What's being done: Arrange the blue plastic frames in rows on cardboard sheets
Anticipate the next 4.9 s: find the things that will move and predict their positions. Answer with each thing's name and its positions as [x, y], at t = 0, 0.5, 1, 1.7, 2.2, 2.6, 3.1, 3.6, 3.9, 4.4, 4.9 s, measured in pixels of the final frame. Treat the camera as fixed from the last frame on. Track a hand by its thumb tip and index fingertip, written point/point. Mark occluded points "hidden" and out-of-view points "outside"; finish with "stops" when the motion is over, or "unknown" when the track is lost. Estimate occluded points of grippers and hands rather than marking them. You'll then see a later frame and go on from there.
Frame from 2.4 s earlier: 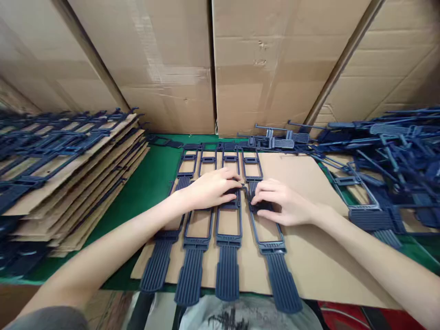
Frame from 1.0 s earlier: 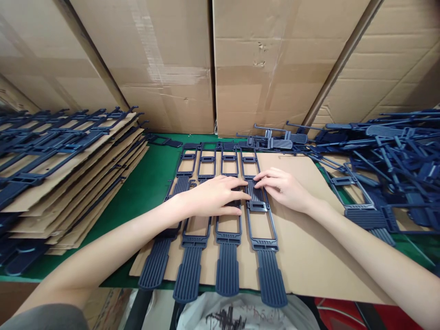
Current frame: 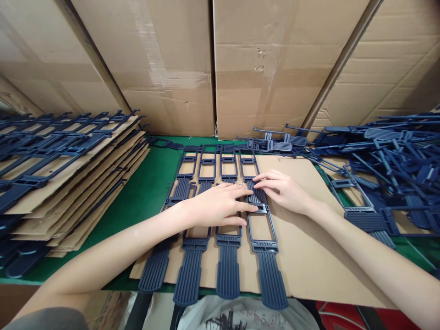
blue plastic frame with ribbed paddle: hidden hidden hidden hidden hidden [314, 158] [319, 147] [304, 163] [288, 169] [300, 176] [293, 171]
left hand: [247, 225]/[258, 212] [243, 221]/[256, 201] [241, 208]/[246, 184] stops
right hand: [265, 186]/[255, 191] [261, 188]/[251, 187] [251, 200]/[244, 181] [283, 165]/[299, 154] [282, 164]/[294, 154] [277, 165]/[278, 162] [300, 149]/[332, 123] [298, 164]/[317, 131] [290, 157]/[291, 145] [288, 158]/[289, 155] [286, 163]/[285, 147]

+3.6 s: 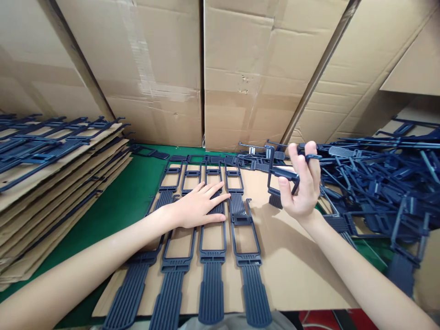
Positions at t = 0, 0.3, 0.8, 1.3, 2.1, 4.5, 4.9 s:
blue plastic frame with ribbed paddle: [283, 176] [270, 182] [280, 188] [274, 183] [273, 197] [258, 190] [258, 190]
right hand: [278, 177]/[292, 150] [271, 171]/[272, 159] [270, 172]/[271, 169] [268, 176]/[268, 161] [264, 182]/[259, 181] unknown

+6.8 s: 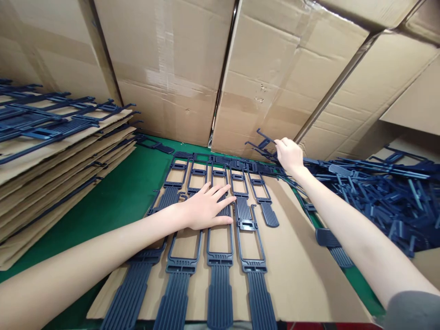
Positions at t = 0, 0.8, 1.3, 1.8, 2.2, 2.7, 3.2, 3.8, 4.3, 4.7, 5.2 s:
blue plastic frame with ribbed paddle: [276, 152] [304, 256] [311, 261] [305, 262] [293, 260] [292, 261] [285, 261] [283, 257] [281, 254] stops
right hand: [278, 146]/[275, 143] [305, 240]/[300, 230] [319, 246]/[318, 237] [309, 258]/[301, 247] [301, 251]/[297, 254] [299, 244]/[297, 246] [296, 251]/[288, 248] [302, 250]/[294, 243] [342, 264]/[333, 265] [340, 260]/[333, 263] [340, 256]/[333, 260]

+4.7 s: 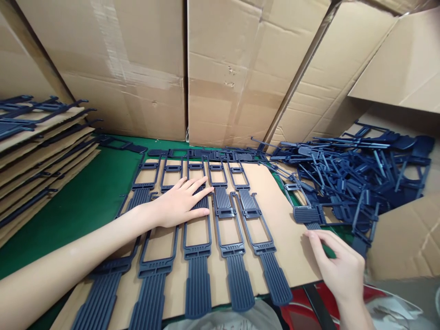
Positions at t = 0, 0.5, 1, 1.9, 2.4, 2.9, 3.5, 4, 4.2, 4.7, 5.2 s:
blue plastic frame with ribbed paddle: hidden hidden hidden [247, 155] [241, 155] [237, 155] [252, 113] [268, 178] stops
right hand: [313, 236]/[307, 240] [313, 233]/[308, 237] [317, 232]/[311, 234] [319, 233]/[313, 236] [232, 159]/[226, 160] [228, 151]/[224, 151] [257, 107]/[256, 102] [265, 166]/[265, 165] [266, 169]/[265, 168] [268, 174]/[267, 170] [269, 172]/[269, 168]

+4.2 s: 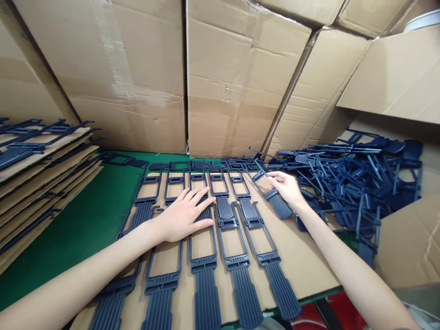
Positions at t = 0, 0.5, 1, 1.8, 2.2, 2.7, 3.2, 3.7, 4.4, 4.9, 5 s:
blue plastic frame with ribbed paddle: [302, 208] [302, 208] [302, 208] [302, 208] [302, 208] [302, 208] [304, 205] [308, 191] [298, 239] stops
right hand: [267, 178]/[265, 177] [269, 183]/[267, 179] [270, 181]/[270, 177] [265, 185]/[264, 184] [266, 187]/[262, 185] [292, 180]/[290, 176] [297, 187]/[293, 180] [315, 166]/[319, 167] [265, 187]/[264, 196] [263, 190]/[271, 199] [264, 189]/[272, 199]

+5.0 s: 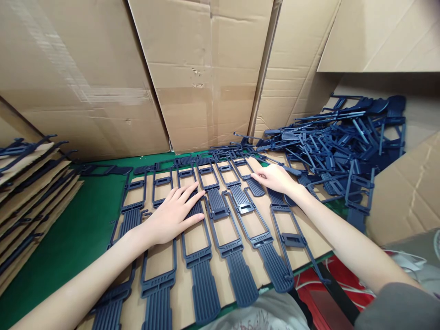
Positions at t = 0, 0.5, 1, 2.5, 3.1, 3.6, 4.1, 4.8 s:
blue plastic frame with ribbed paddle: [285, 219] [285, 222] [268, 187] [358, 224] [319, 208] [315, 203] [321, 199] [320, 200]
left hand: [204, 215]/[204, 194] [204, 215]/[205, 194] [204, 215]/[205, 194] [205, 214]/[205, 193] [205, 214]/[205, 193] [204, 214]/[204, 193] [325, 185]/[339, 177] [331, 190]/[335, 177]
right hand: [253, 174]/[262, 182] [283, 210]/[271, 216] [283, 177]/[280, 176] [367, 217]/[377, 223] [322, 202]/[326, 205] [319, 196]/[320, 199] [318, 195]/[315, 197] [324, 197]/[314, 198]

